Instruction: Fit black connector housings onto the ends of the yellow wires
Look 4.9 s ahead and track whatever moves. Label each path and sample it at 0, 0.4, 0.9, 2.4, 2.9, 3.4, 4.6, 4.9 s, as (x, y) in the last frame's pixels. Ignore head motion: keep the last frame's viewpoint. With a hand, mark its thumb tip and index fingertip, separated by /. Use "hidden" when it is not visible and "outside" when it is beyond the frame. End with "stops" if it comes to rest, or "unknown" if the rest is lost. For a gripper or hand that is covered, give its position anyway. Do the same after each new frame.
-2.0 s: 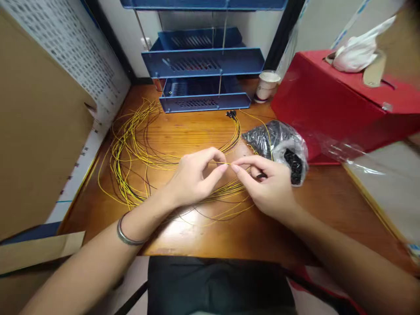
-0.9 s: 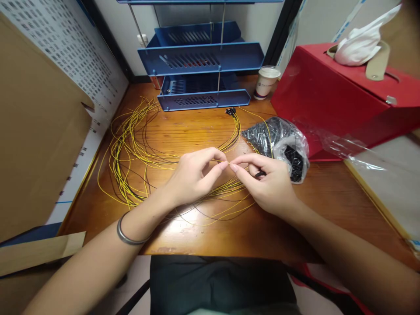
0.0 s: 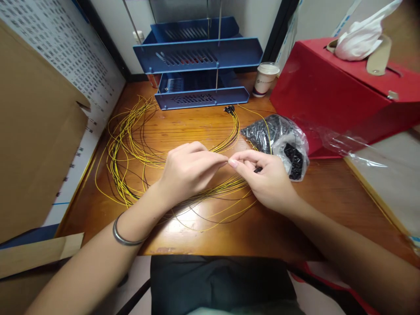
small black connector housing: (258, 170) (260, 169) (260, 169) (256, 171) (256, 170) (257, 170) (263, 168) (265, 165)
right hand: (230, 161)/(227, 167) (232, 162)/(228, 167) (231, 162)/(228, 167) (230, 165)/(228, 170) (230, 162)/(228, 169) (230, 163)/(228, 169) (231, 164)/(231, 168) (231, 165)/(230, 156)

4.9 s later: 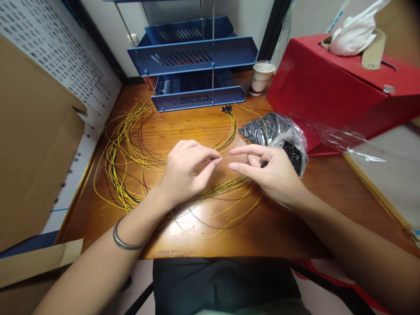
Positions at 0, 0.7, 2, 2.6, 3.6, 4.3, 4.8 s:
right hand: (229, 165)/(228, 156) (229, 165)/(228, 166) (230, 164)/(229, 169) (226, 167)/(226, 166) (225, 169)/(224, 165) (229, 163)/(229, 169) (226, 169)/(225, 168)

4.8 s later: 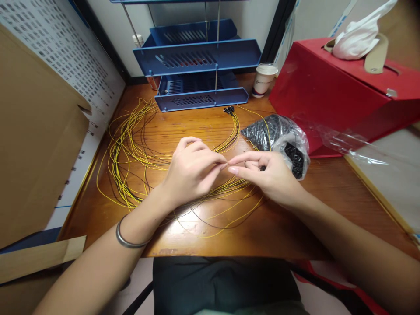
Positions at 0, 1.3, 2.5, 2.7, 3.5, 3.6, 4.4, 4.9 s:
yellow and black wire pair: (228, 163) (229, 162) (179, 176) (180, 177) (217, 154) (220, 158) (220, 162) (221, 164)
left hand: (221, 164)/(224, 166) (225, 164)/(227, 165) (195, 64)/(192, 73) (194, 98)/(194, 101) (210, 157)/(215, 157) (210, 160)/(217, 160) (212, 165)/(217, 162) (213, 165)/(217, 163)
right hand: (228, 169)/(227, 168) (233, 163)/(231, 169) (200, 209)/(206, 214) (214, 220)/(215, 224) (221, 163)/(219, 158) (222, 160)/(219, 163) (224, 160)/(217, 174) (221, 165)/(220, 173)

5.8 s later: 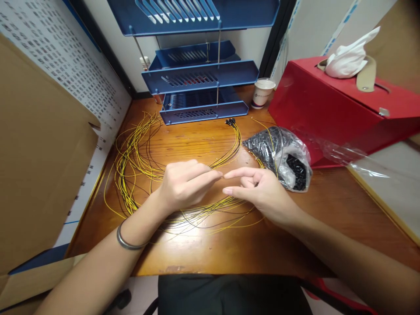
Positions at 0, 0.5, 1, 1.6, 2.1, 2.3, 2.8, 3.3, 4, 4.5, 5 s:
small black connector housing: hidden hidden hidden hidden hidden (255, 184) hidden hidden hidden (248, 180) (245, 177)
right hand: (222, 189)/(224, 181) (227, 176)/(223, 184) (222, 183)/(217, 190) (227, 178)/(225, 185) (228, 183)/(229, 180) (223, 190)/(219, 177) (226, 178)/(222, 186) (227, 179)/(225, 186) (231, 171)/(225, 173) (240, 170)/(232, 157) (229, 180)/(227, 179)

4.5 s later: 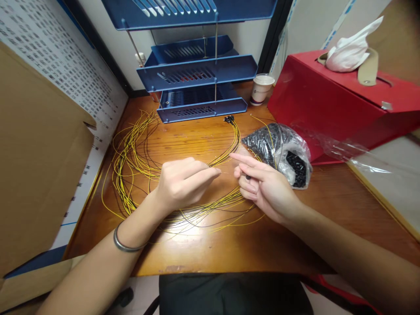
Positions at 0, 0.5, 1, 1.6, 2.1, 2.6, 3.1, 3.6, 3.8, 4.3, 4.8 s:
yellow and black wire pair: (221, 170) (222, 169) (226, 171) (228, 175) stops
left hand: (212, 173)/(219, 174) (214, 171)/(219, 171) (226, 172)/(226, 174) (224, 178)/(227, 178) (221, 176)/(225, 178) stops
right hand: (239, 168)/(231, 155) (228, 179)/(227, 177) (225, 177)/(228, 175) (227, 172)/(229, 187) (223, 179)/(229, 189) (226, 179)/(227, 185) (223, 175)/(222, 184) (224, 177)/(226, 184) (224, 175)/(228, 183) (225, 178)/(228, 180) (225, 174)/(228, 186)

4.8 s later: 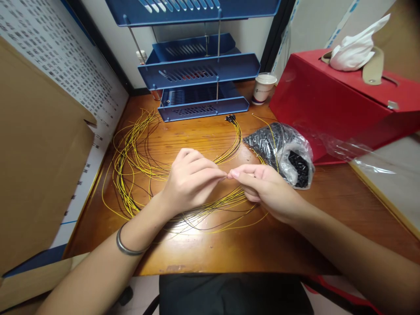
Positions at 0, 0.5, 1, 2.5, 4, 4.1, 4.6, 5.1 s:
right hand: (228, 173)/(230, 186) (227, 177)/(227, 184) (227, 180)/(230, 184) (223, 190)/(224, 190) (229, 176)/(229, 182) (229, 175)/(229, 181) (225, 186)/(227, 171) (227, 172)/(227, 186)

